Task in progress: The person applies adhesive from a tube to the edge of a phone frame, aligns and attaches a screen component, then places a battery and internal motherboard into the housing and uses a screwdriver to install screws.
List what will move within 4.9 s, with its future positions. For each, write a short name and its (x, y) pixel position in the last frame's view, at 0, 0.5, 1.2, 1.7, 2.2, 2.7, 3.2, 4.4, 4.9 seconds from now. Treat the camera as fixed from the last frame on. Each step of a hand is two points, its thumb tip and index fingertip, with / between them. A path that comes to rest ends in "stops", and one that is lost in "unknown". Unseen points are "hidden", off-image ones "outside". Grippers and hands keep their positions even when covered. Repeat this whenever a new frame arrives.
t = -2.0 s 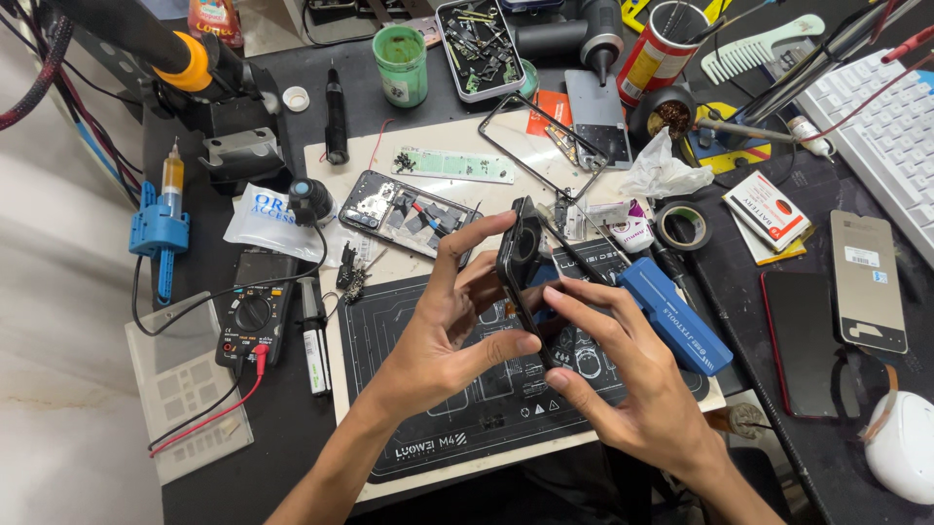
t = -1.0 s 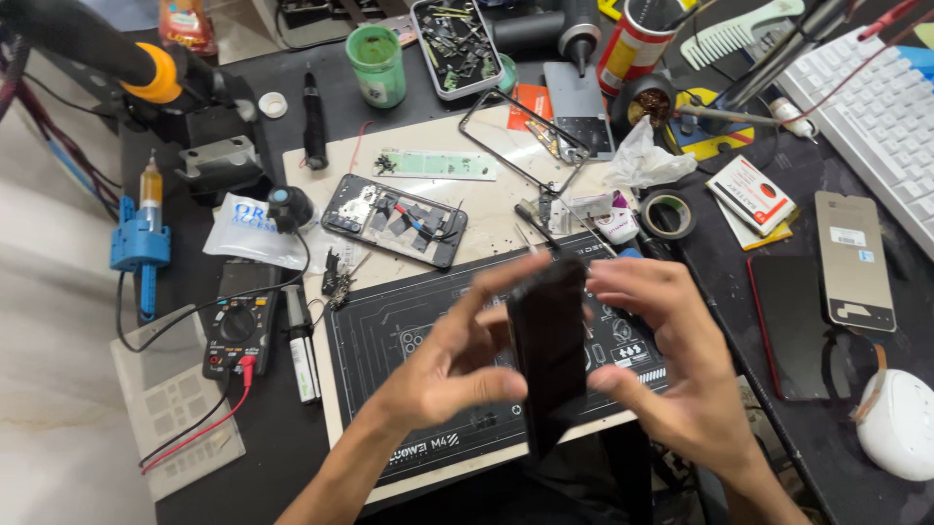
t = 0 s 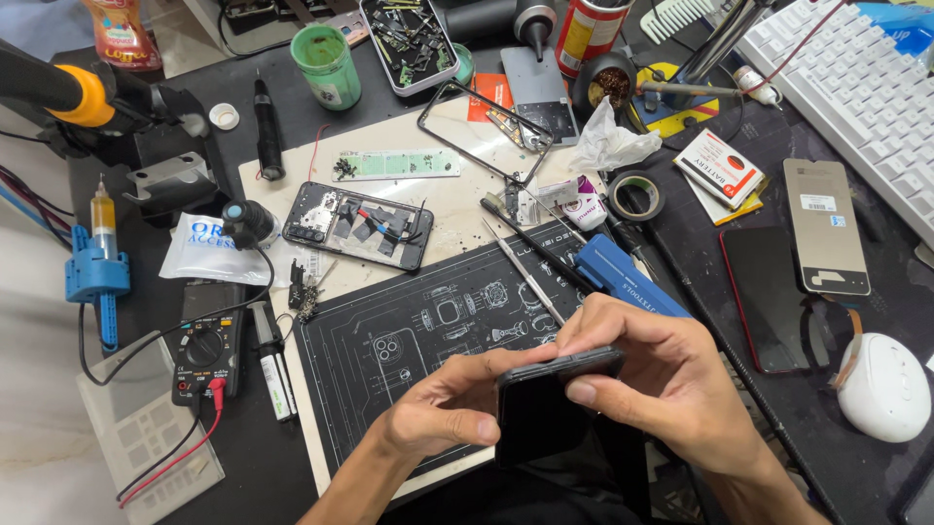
black smartphone with open back: (547, 405) (549, 406) (542, 340) (450, 289) (466, 303) (470, 318) (458, 309) (464, 261) (454, 284)
left hand: (490, 434)/(547, 358) (489, 432)/(553, 353) (552, 364)/(535, 250) (456, 287)/(435, 221) (470, 296)/(456, 238) (482, 318)/(463, 246) (473, 308)/(447, 237) (469, 276)/(447, 229) (440, 264)/(432, 235)
right hand: (577, 392)/(577, 372) (583, 390)/(581, 380) (564, 281)/(546, 267) (582, 275)/(580, 280) (505, 368)/(512, 333) (526, 380)/(526, 375) (505, 370)/(506, 351) (520, 342)/(508, 286) (506, 374)/(499, 312)

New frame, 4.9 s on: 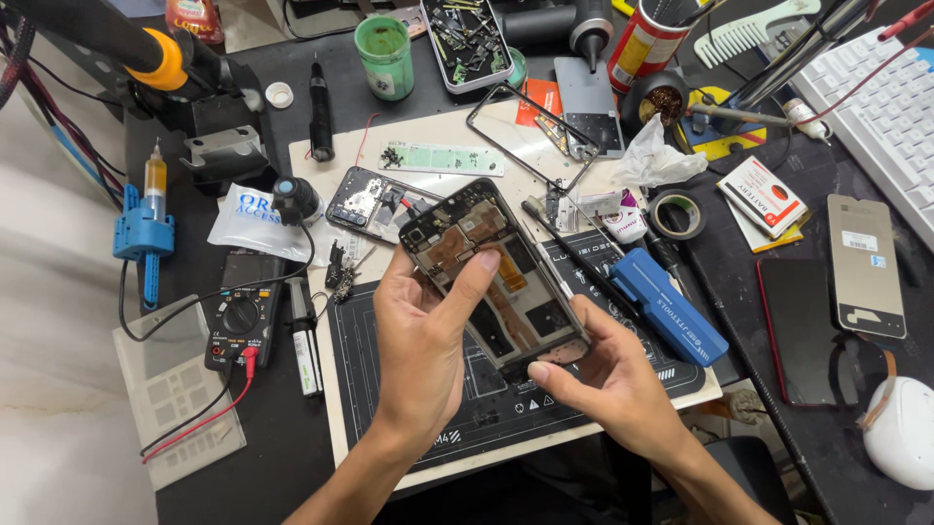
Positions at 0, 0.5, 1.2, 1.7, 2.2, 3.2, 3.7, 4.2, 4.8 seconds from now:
black smartphone with open back: (495, 280) (477, 301) (500, 341) (568, 341) (606, 344) (612, 354) (609, 353) stops
silver OPPO battery with yellow edges: (765, 232) (765, 232) (765, 232) (765, 232) (765, 232) (765, 232) (765, 232) (765, 232) (760, 197)
white and red battery: (762, 198) (762, 198) (762, 198) (762, 198) (762, 198) (762, 198) (762, 198) (770, 163) (799, 149)
left hand: (489, 260)/(481, 229) (476, 278)/(471, 255) (496, 316)/(491, 297) (569, 349)/(567, 304) (590, 352)/(600, 311) (596, 357)/(613, 320) (596, 356)/(613, 318) (587, 351)/(601, 324) (590, 350)/(606, 319)
right hand: (537, 374)/(532, 312) (554, 357)/(550, 329) (519, 364)/(519, 314) (584, 364)/(589, 316) (637, 363)/(644, 329) (680, 320)/(699, 318) (676, 286)/(686, 256) (761, 191)/(799, 142) (731, 216)/(786, 180)

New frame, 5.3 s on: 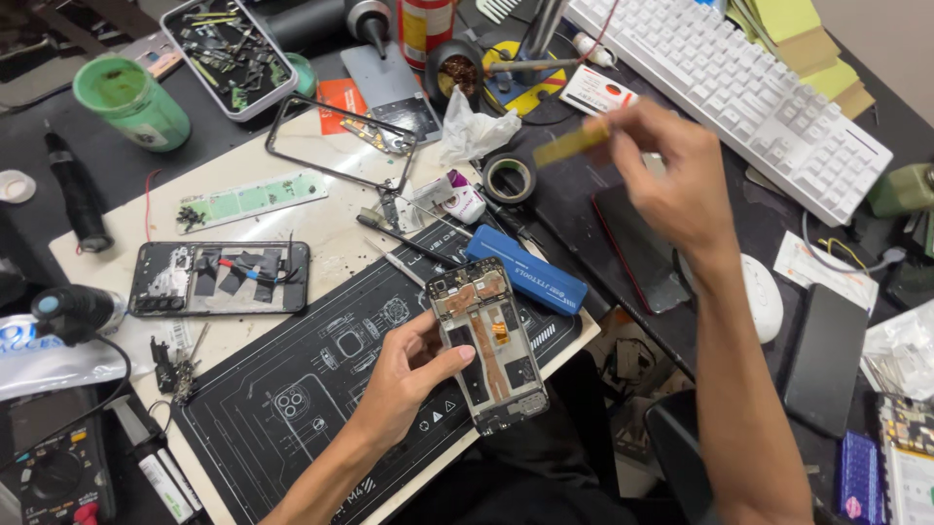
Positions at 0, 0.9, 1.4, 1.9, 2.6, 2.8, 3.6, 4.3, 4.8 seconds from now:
silver OPPO battery with yellow edges: (575, 143) (536, 359) (482, 350) (472, 355) (486, 355) (489, 357) (493, 364) (500, 372) (493, 364)
left hand: (470, 351)/(482, 309) (455, 346)/(465, 306) (466, 365)/(477, 312) (466, 359)/(475, 313) (464, 359)/(478, 316) (467, 362)/(481, 318) (474, 358)/(491, 330) stops
right hand: (611, 149)/(590, 128) (575, 367)/(559, 291) (526, 366)/(525, 306) (522, 362)/(514, 306) (528, 359)/(516, 296) (525, 353)/(505, 331) (523, 351)/(526, 353) (523, 379)/(513, 347) (516, 388)/(500, 349)

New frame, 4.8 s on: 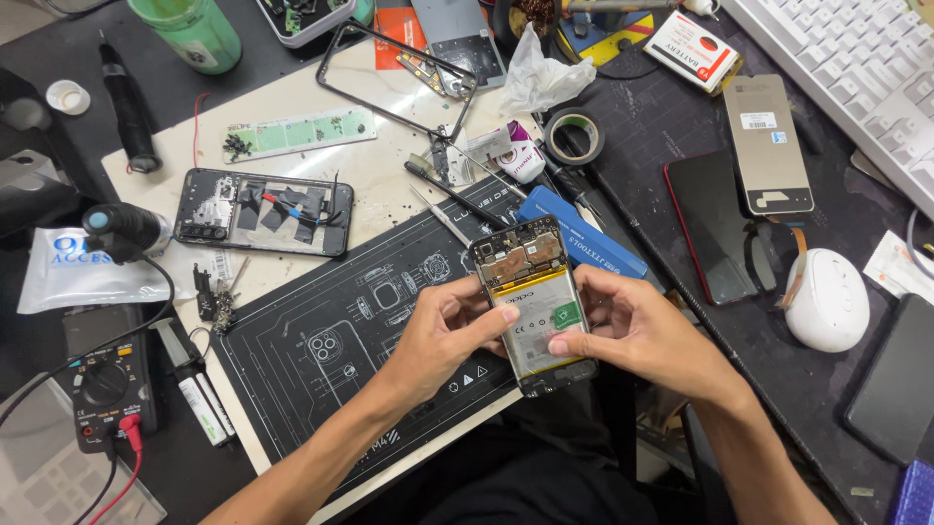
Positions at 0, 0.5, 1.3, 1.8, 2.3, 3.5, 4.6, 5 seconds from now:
black smartphone with open back: (533, 306) (528, 298) (518, 326) (518, 318) (509, 309) (493, 267) (487, 351) (487, 372)
silver OPPO battery with yellow edges: (541, 322) (537, 315) (525, 342) (530, 333) (519, 326) (508, 276) (493, 363) (492, 386)
black and silver motherboard cover plate: hidden hidden hidden hidden hidden hidden (728, 63) (567, 240)
left hand: (514, 311)/(530, 287) (506, 311)/(521, 279) (515, 329)/(527, 315) (515, 318)/(529, 299) (507, 308)/(517, 290) (492, 266)/(494, 240) (484, 344)/(489, 314) (485, 364)/(496, 332)
right hand: (554, 350)/(540, 309) (550, 351)/(528, 314) (590, 318)/(589, 317) (628, 428)/(619, 410) (683, 518)/(659, 479) outside (754, 56)/(756, 26) (606, 235)/(601, 212)

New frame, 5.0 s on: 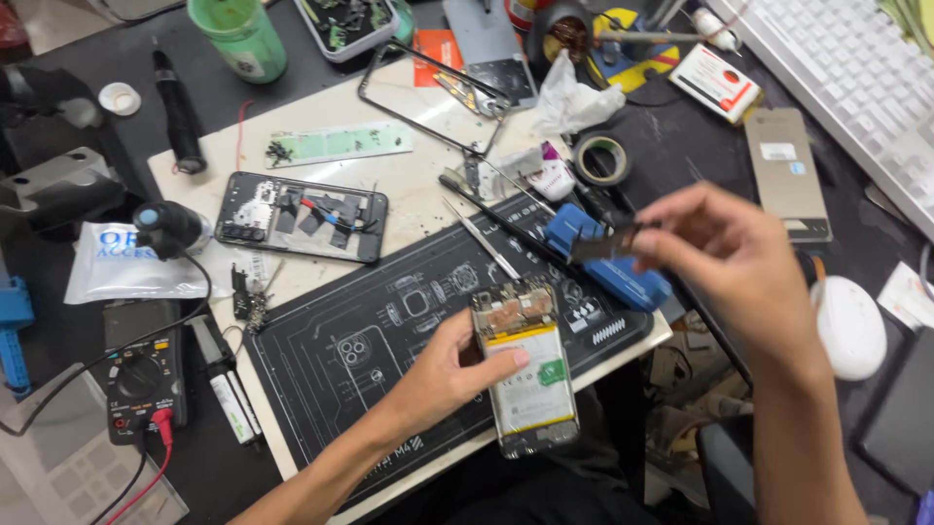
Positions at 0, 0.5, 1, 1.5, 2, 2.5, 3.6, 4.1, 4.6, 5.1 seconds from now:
black smartphone with open back: (524, 367) (527, 364) (529, 369) (528, 369) (530, 370) (529, 369) (528, 385) stops
silver OPPO battery with yellow edges: (528, 381) (532, 383) (532, 383) (533, 381) (533, 383) (533, 383) (528, 400) stops
black and silver motherboard cover plate: (610, 244) (558, 313) (527, 316) (527, 313) (529, 315) (529, 314) (528, 330) (524, 322) stops
left hand: (524, 358)/(532, 330) (516, 359)/(532, 327) (505, 354)/(533, 329) (495, 323)/(526, 341) (499, 321)/(528, 343) (508, 328)/(535, 338) (507, 333)/(525, 357) (496, 323)/(515, 356) stops
right hand: (649, 240)/(645, 218) (599, 306)/(593, 284) (565, 309)/(564, 290) (561, 308)/(563, 289) (562, 311)/(565, 291) (568, 311)/(568, 291) (541, 312)/(537, 314) (555, 298)/(552, 313) (548, 313)/(539, 337) (559, 315)/(524, 307)

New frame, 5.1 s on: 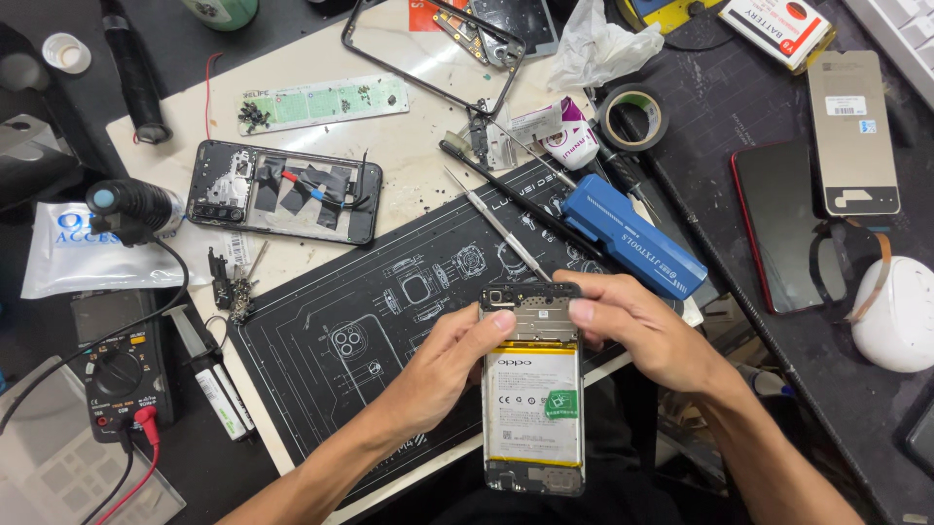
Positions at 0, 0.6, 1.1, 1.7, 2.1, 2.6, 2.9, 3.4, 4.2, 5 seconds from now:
black smartphone with open back: (533, 388) (529, 383) (528, 401) (526, 395) (524, 392) (522, 381) (512, 371) (469, 346) (429, 329) (421, 334)
silver OPPO battery with yellow edges: (533, 404) (531, 402) (528, 419) (524, 413) (522, 410) (522, 400) (512, 389) (473, 362) (436, 345) (427, 348)
black and silver motherboard cover plate: (531, 312) (529, 317) (531, 323) (529, 321) (526, 318) (525, 310) (512, 303) (458, 276) (411, 265) (405, 266)
left hand: (503, 319)/(524, 345) (514, 329)/(542, 332) (513, 335)/(545, 339) (510, 330)/(543, 330) (509, 326)/(542, 330) (511, 323)/(535, 338) (498, 316)/(521, 326) (449, 292)/(478, 302) (404, 278)/(436, 283) (397, 283)/(433, 285)
right hand: (575, 307)/(535, 294) (557, 330)/(534, 343) (570, 306)/(534, 324) (593, 299)/(538, 322) (562, 314)/(544, 348) (637, 247)/(636, 309) (686, 213)/(652, 187) (633, 211)/(623, 179) (484, 262)/(484, 243) (357, 129)/(318, 48)

